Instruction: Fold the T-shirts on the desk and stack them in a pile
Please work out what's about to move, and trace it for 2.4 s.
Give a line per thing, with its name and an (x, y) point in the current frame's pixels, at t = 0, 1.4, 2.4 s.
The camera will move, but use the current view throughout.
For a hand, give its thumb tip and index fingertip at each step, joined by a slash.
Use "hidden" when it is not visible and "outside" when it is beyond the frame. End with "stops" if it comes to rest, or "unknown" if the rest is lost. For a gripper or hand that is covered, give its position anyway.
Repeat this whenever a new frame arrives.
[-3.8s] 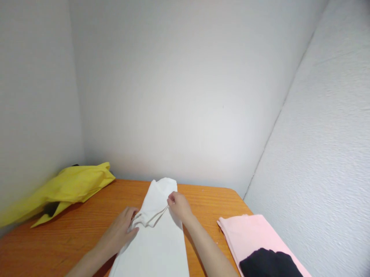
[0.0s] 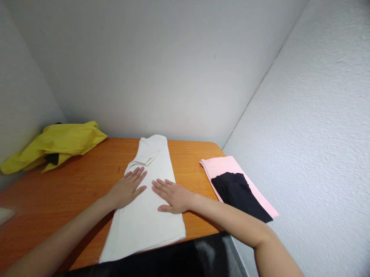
white T-shirt: (148, 196) (150, 189) (150, 180)
left hand: (144, 188)/(146, 173) (144, 173)/(146, 163) (138, 165)/(139, 165)
right hand: (159, 212)/(152, 188) (152, 170)/(154, 155) (160, 154)/(159, 153)

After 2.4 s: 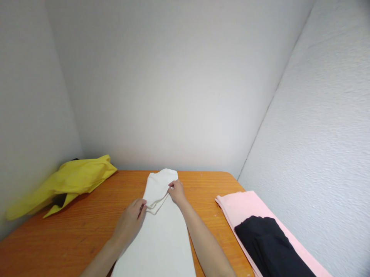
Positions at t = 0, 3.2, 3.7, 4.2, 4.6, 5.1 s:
white T-shirt: (158, 227) (157, 247) (156, 253) (154, 261) (157, 233) (157, 242)
right hand: (170, 189)/(169, 188) outside unknown

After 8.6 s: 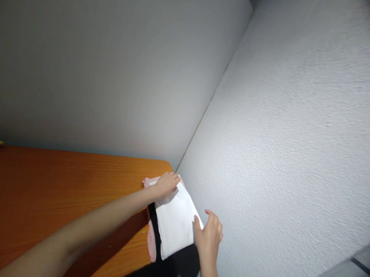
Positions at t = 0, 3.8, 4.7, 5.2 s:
white T-shirt: (175, 218) (156, 218) stops
yellow T-shirt: (1, 143) (55, 250) (35, 235) (5, 245)
left hand: (178, 189)/(178, 185) outside outside unknown
right hand: (196, 217)/(202, 213) (111, 214)/(110, 223) (153, 201)/(149, 205) unknown

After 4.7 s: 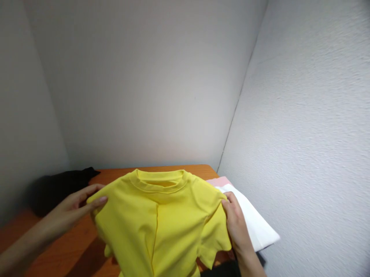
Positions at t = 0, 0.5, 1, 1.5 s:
yellow T-shirt: (159, 225) (148, 229) (136, 235) (150, 213)

